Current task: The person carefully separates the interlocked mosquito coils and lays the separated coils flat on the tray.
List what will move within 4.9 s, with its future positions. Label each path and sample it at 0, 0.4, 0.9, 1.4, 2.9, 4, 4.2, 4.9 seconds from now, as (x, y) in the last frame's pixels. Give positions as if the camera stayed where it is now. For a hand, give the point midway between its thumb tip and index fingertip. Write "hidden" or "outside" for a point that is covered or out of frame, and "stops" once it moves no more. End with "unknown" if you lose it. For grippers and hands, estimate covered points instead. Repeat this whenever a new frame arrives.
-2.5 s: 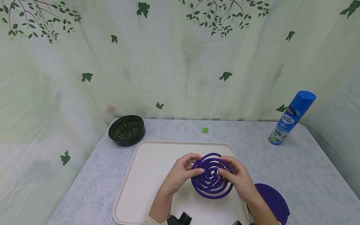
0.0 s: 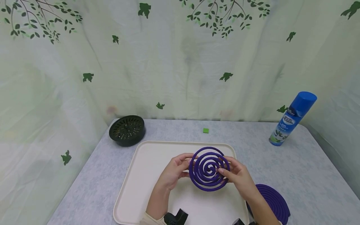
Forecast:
purple spiral mosquito coil: (209, 169) (208, 167) (205, 162) (188, 148) (163, 161) stops
purple spiral mosquito coil: (210, 170) (210, 174) (210, 171) (218, 159) (210, 162) stops
left hand: (190, 158) (188, 158) (184, 152) (166, 144) (148, 163) (199, 172) (218, 184) (248, 208)
right hand: (214, 164) (214, 166) (216, 159) (225, 151) (215, 162) (256, 175) (266, 183) (269, 197)

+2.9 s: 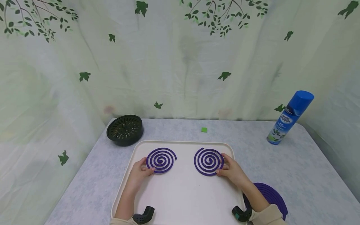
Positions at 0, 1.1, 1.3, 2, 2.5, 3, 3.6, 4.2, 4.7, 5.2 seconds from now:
purple spiral mosquito coil: (269, 199) (269, 199) (269, 199) (266, 204) (267, 205) (268, 196) (231, 171) (216, 168) (213, 168) (210, 166)
purple spiral mosquito coil: (269, 199) (269, 199) (269, 199) (266, 204) (267, 205) (268, 196) (231, 171) (216, 168) (214, 168) (211, 166)
left hand: (146, 163) (197, 171) (216, 183) (246, 207) (246, 209) (245, 197) (211, 164) (195, 156) (193, 155) (188, 154)
right hand: (213, 162) (254, 174) (263, 181) (267, 195) (269, 194) (273, 182) (241, 164) (224, 158) (223, 157) (222, 161)

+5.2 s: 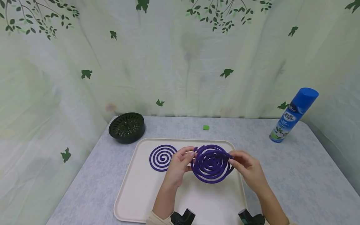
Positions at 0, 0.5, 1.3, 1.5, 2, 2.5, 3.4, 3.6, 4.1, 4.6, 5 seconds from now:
purple spiral mosquito coil: (212, 164) (211, 166) (214, 160) (213, 160) (212, 161) (215, 156) (212, 158) (212, 160) (211, 168) (212, 162) (212, 163)
purple spiral mosquito coil: (213, 164) (212, 166) (215, 160) (215, 160) (214, 161) (216, 156) (214, 157) (214, 160) (214, 169) (214, 163) (215, 164)

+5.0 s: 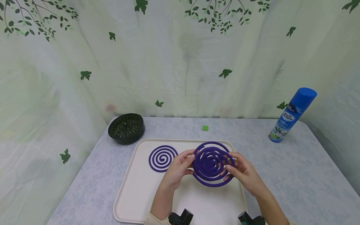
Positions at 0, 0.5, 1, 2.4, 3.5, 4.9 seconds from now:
purple spiral mosquito coil: (212, 164) (213, 165) (213, 163) (211, 170) (209, 169) (174, 162)
purple spiral mosquito coil: (214, 164) (215, 167) (215, 164) (213, 172) (211, 170) (227, 167)
left hand: (192, 154) (193, 156) (194, 156) (196, 156) (192, 155) (155, 154)
right hand: (220, 161) (221, 159) (222, 156) (213, 165) (217, 159) (239, 157)

